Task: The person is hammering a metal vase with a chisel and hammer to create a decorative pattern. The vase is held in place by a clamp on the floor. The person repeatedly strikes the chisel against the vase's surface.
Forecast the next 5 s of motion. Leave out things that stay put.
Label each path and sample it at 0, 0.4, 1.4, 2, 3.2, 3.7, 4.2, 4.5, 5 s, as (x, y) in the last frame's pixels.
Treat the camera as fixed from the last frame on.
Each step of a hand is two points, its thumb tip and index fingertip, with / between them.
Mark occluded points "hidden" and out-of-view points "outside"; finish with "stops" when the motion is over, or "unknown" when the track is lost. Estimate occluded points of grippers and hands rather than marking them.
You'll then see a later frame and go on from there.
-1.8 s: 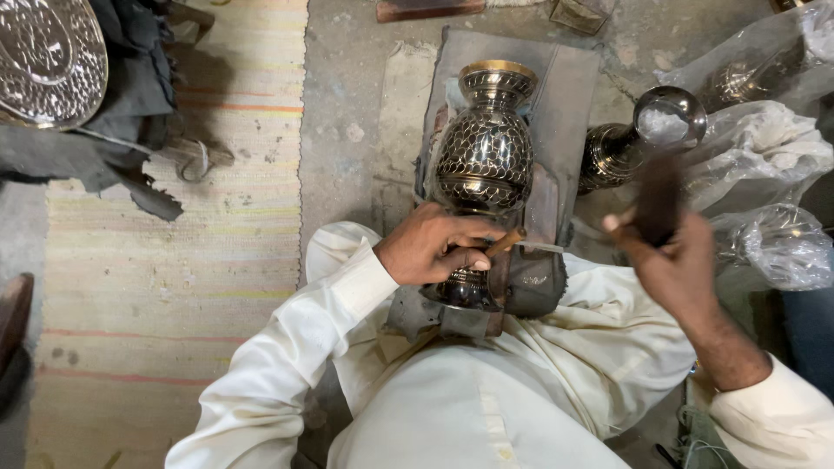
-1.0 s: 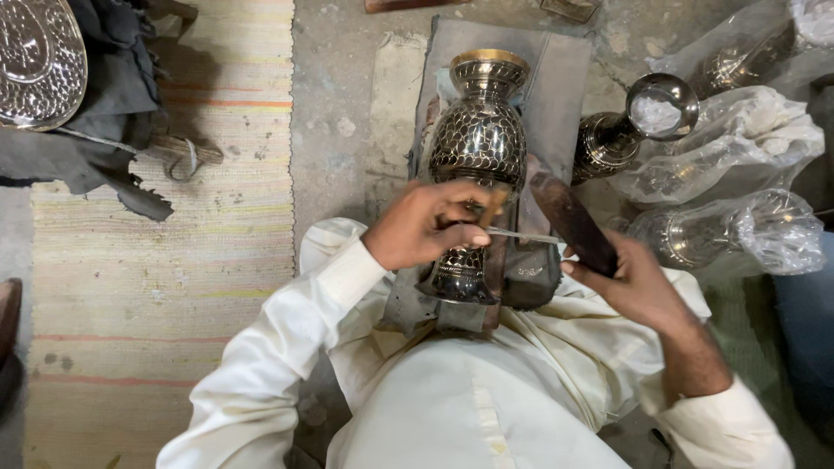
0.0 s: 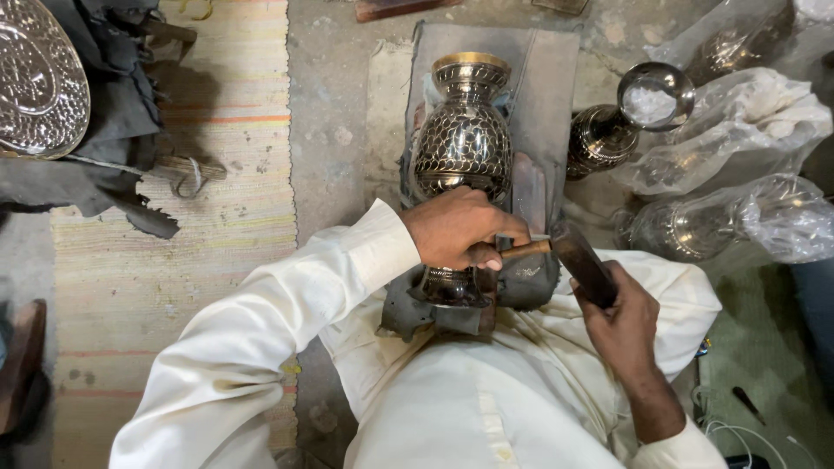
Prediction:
dark wooden mallet stick: (586, 270) (594, 274) (559, 282) (579, 274) (616, 286) (581, 284) (570, 286) (534, 280) (548, 271)
small wooden-handled chisel: (519, 251) (520, 252) (518, 238) (517, 245) (521, 245) (519, 249) (474, 193) (426, 206) (471, 200)
left hand: (501, 268)/(523, 243) (500, 268)/(524, 246) (498, 263)/(521, 229) (494, 267)/(515, 243) (499, 260)/(524, 236) (494, 261)/(517, 244) (467, 219)/(474, 185) (436, 227)/(430, 200) (472, 220)/(470, 181)
right hand: (578, 286)/(591, 281) (585, 284)/(602, 279) (534, 304)/(539, 294) (561, 297)/(574, 279) (571, 295)/(585, 290) (567, 311)/(582, 301) (542, 306)/(550, 292) (513, 303)/(519, 289) (525, 292)/(530, 279)

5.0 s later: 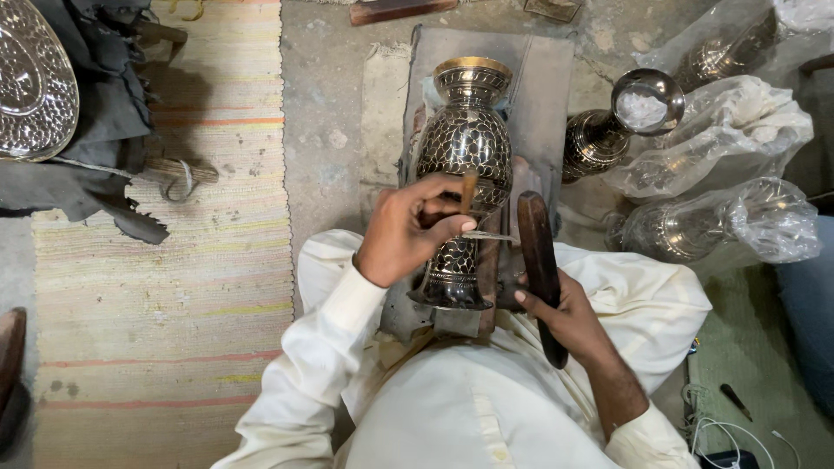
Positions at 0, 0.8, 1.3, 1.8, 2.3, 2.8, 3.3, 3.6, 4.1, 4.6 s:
dark wooden mallet stick: (541, 274) (566, 267) (620, 288) (632, 300) (612, 306) (593, 295) (583, 289) (598, 275) (570, 254) (577, 218)
small wooden-handled chisel: (467, 203) (509, 240) (508, 246) (512, 248) (517, 249) (514, 250) (510, 219) (508, 237) (488, 222) (490, 220)
left hand: (468, 224)/(466, 185) (492, 258)/(514, 231) (491, 260)/(517, 235) (492, 259)/(520, 235) (498, 262)/(525, 237) (496, 264)/(523, 241) (500, 241)/(517, 210) (492, 259)/(514, 232) (485, 246)/(493, 208) (483, 243)/(491, 208)
right hand: (518, 295)/(523, 282) (544, 296)/(556, 277) (578, 297)/(602, 276) (589, 297)/(611, 284) (597, 315)/(615, 289) (586, 323)/(603, 296) (564, 316)/(579, 300) (568, 292)/(592, 276) (558, 298)/(565, 281) (595, 247)/(594, 206)

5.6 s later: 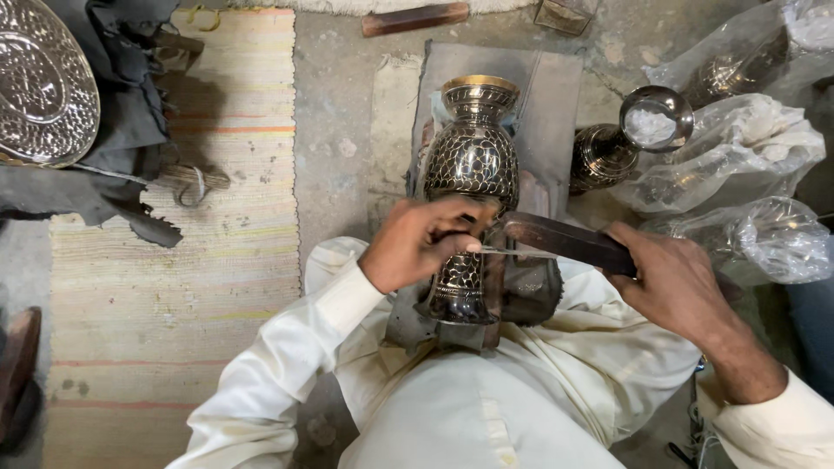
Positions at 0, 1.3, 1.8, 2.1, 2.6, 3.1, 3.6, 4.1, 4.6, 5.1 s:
dark wooden mallet stick: (580, 244) (595, 200) (603, 204) (607, 143) (596, 179) (602, 189) (598, 190) (638, 117) (596, 199) (536, 279)
small wooden-handled chisel: (480, 224) (484, 230) (480, 227) (480, 219) (483, 220) (482, 224) (487, 225) (486, 223) (439, 208) (418, 235)
left hand: (477, 245)/(486, 207) (481, 255)/(484, 217) (484, 246)/(483, 205) (483, 243)/(474, 207) (482, 243)/(480, 208) (482, 249)/(480, 210) (482, 248)/(483, 213) (483, 250)/(482, 212) (450, 225)/(447, 202) (430, 247)/(426, 225)
right hand: (609, 273)/(607, 235) (612, 218)/(605, 185) (633, 233)/(618, 193) (598, 186)/(613, 157) (627, 199)/(611, 172) (628, 209)/(612, 176) (636, 213)/(607, 164) (613, 182)/(623, 151) (621, 236)/(624, 215) (508, 316)/(513, 298)

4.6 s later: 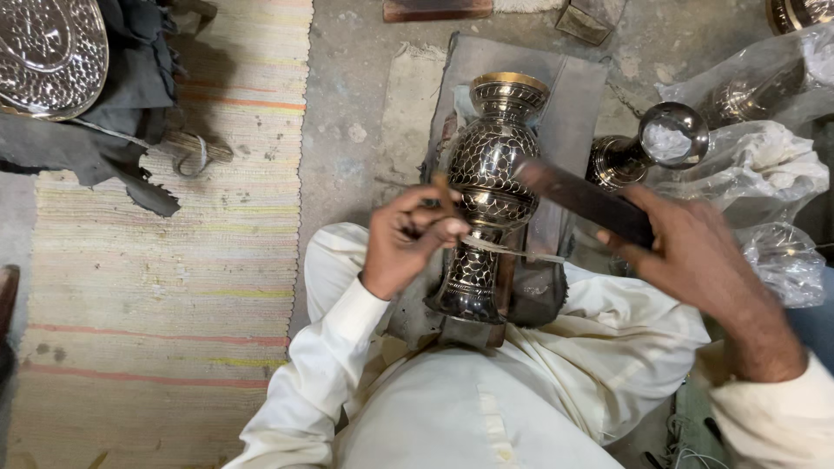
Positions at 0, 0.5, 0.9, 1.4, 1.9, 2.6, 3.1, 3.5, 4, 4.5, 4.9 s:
dark wooden mallet stick: (599, 208) (531, 282) (538, 281) (564, 261) (581, 208) (573, 231) (586, 237) (587, 237) (605, 241) (641, 250) (604, 253)
small wooden-handled chisel: (447, 202) (423, 227) (428, 218) (494, 217) (493, 218) (507, 233) (507, 234) (507, 237) (512, 238) stops
left hand: (456, 220)/(455, 197) (435, 240)/(431, 218) (442, 231)/(435, 204) (491, 241)/(494, 206) (485, 243)/(489, 211) (496, 256)/(513, 222) (498, 260)/(510, 225) (499, 258)/(512, 229) (495, 261)/(517, 230) (496, 263)/(519, 235) (497, 262)/(524, 235)
right hand: (620, 247)/(625, 226) (501, 316)/(508, 299) (506, 304)/(514, 279) (547, 280)/(542, 258) (599, 236)/(601, 191) (568, 270)/(580, 255) (601, 257)/(613, 226) (604, 253)/(617, 233) (611, 254)/(628, 235) (619, 260)/(634, 248) (618, 265)/(634, 246)

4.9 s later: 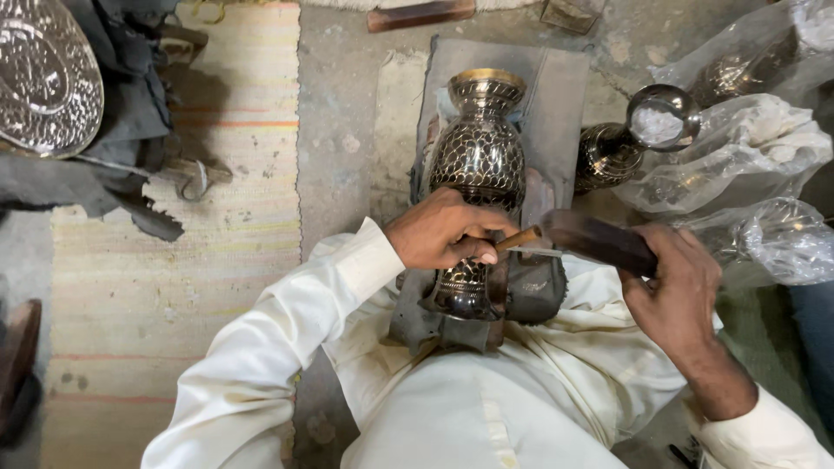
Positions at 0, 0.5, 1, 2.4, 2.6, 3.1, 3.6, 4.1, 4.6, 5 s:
dark wooden mallet stick: (606, 244) (614, 238) (702, 213) (550, 263) (552, 246) (534, 246) (549, 260) (535, 260) (532, 251) (535, 258)
small wooden-handled chisel: (512, 241) (509, 241) (507, 237) (432, 225) (438, 228) (418, 229) (396, 246) (399, 248) (399, 233) (399, 235)
left hand: (497, 261)/(522, 232) (499, 260)/(520, 228) (494, 260)/(510, 225) (442, 246)/(439, 216) (451, 247)/(446, 222) (429, 243)/(423, 226) (410, 257)/(408, 242) (418, 241)/(413, 245) (409, 225)/(408, 223) (409, 230)/(408, 227)
right hand: (622, 255)/(636, 234) (625, 258)/(641, 233) (628, 237)/(651, 226) (523, 278)/(526, 267) (523, 262)/(526, 249) (510, 263)/(515, 247) (527, 274)/(526, 261) (507, 275)/(513, 272) (505, 267)/(511, 268) (507, 274)/(513, 275)

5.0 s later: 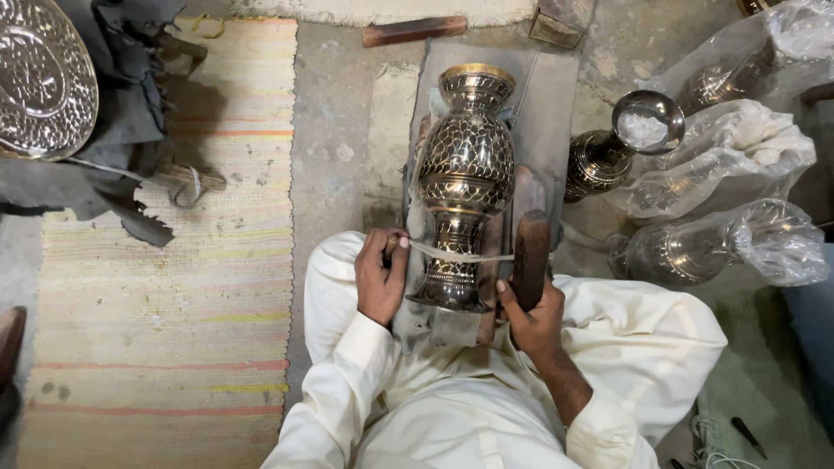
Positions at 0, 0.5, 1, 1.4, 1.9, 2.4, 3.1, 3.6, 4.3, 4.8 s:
dark wooden mallet stick: (529, 267) (549, 287) (535, 286) (534, 287) (531, 287) (554, 276) (542, 285) (543, 280) (532, 279) (557, 271)
small wooden-handled chisel: (392, 244) (372, 275) (393, 209) (409, 214) (410, 215) (491, 219) (391, 219) (414, 213) (431, 211) (497, 218)
left hand: (402, 238)/(402, 235) (388, 274)/(389, 274) (398, 220)/(396, 190) (416, 228)/(418, 207) (420, 221)/(418, 198) (495, 243)/(495, 205) (401, 231)/(406, 226) (424, 223)/(435, 207) (443, 226)/(444, 195) (489, 242)/(494, 216)
right hand: (501, 283)/(508, 284) (530, 293)/(524, 288) (518, 291)/(518, 295) (514, 293)/(515, 291) (511, 294)/(512, 296) (537, 294)/(528, 277) (522, 300)/(519, 288) (521, 299)/(519, 284) (512, 306)/(509, 286) (542, 299)/(535, 276)

